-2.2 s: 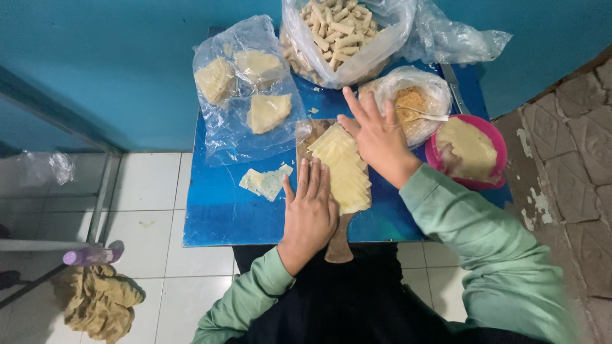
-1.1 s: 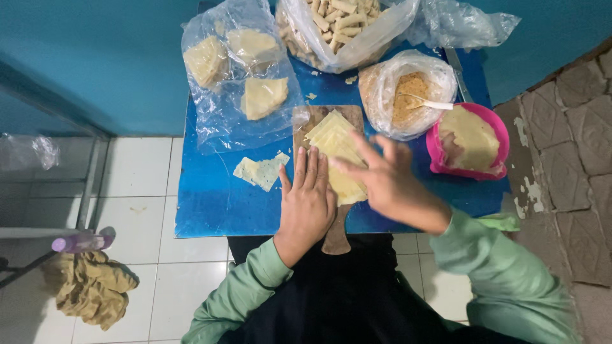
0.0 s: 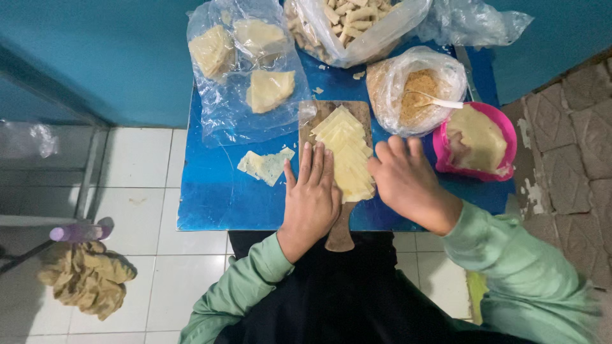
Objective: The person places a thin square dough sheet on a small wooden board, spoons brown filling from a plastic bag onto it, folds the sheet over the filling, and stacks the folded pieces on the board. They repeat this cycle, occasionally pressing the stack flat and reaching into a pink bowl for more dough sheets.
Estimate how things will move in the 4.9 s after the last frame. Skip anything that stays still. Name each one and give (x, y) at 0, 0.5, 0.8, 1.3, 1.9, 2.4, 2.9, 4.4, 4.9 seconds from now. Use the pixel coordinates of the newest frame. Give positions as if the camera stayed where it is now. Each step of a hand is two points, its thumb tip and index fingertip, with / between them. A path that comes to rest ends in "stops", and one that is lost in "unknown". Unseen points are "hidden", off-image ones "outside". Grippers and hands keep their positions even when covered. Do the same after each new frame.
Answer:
white plastic spoon: (438, 101) (438, 101) (438, 101) (438, 101) (434, 100) (430, 97) (439, 100) (369, 173) (412, 109)
left hand: (333, 187)/(327, 151) (332, 185)/(326, 150) (331, 185)/(325, 151) (331, 185)/(325, 150) (328, 184)/(322, 150) (330, 183)/(330, 148) (318, 186)/(311, 165) (328, 185)/(321, 179) (343, 184)/(338, 174)
right hand: (379, 174)/(371, 169) (393, 190)/(361, 186) (371, 166)/(340, 153) (379, 147)/(357, 131) (433, 117)/(449, 96) (429, 89)/(430, 89) (463, 96)/(457, 94) (395, 189)/(390, 181) (391, 153)/(402, 129)

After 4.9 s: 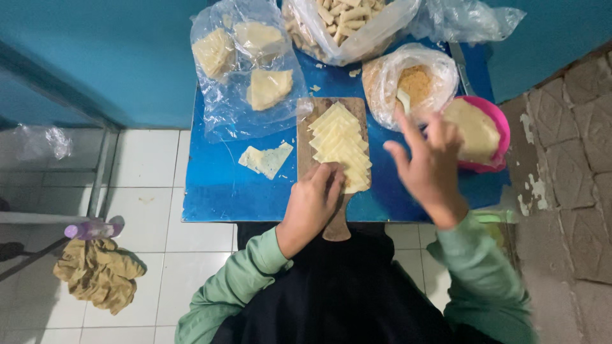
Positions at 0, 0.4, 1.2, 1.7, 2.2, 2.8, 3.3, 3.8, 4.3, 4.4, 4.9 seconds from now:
thin dough sheet: (350, 179) (349, 180) (347, 182) (341, 188) (344, 186) (340, 186) (340, 185) (338, 189) (338, 186) (339, 186) (343, 171)
left hand: (341, 178)/(336, 168) (340, 180)/(340, 170) (335, 184)/(336, 172) (330, 196)/(338, 180) (336, 182)/(335, 179) (333, 189)/(333, 180) (328, 186)/(330, 182) (326, 204)/(333, 188) (329, 196)/(333, 181) (328, 195)/(331, 185) (344, 248)/(347, 211)
right hand: (388, 147)/(397, 123) (357, 189)/(366, 184) (358, 183)/(358, 171) (349, 196)/(346, 180) (348, 184)/(349, 181) (344, 189)/(343, 182) (346, 183)/(345, 181) (345, 192)/(342, 186) (341, 185)/(344, 178) (343, 182)/(344, 177) (350, 183)/(342, 166)

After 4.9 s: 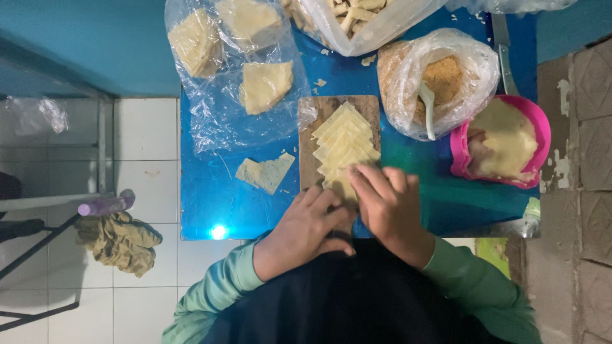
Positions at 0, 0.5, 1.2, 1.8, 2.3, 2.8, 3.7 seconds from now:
thin dough sheet: (350, 178) (362, 150) hidden hidden hidden hidden hidden
left hand: (350, 256)/(354, 218) (341, 256)/(360, 210) (313, 197)/(304, 169) (288, 179)/(267, 155) (270, 177)/(257, 163) (255, 188)/(253, 183) (231, 158)/(224, 149)
right hand: (357, 186)/(350, 168) (364, 151)/(362, 142) (487, 63)/(410, 56) (388, 195)/(366, 190) (369, 212)/(367, 197) (369, 208)/(371, 188) (355, 182)/(367, 167)

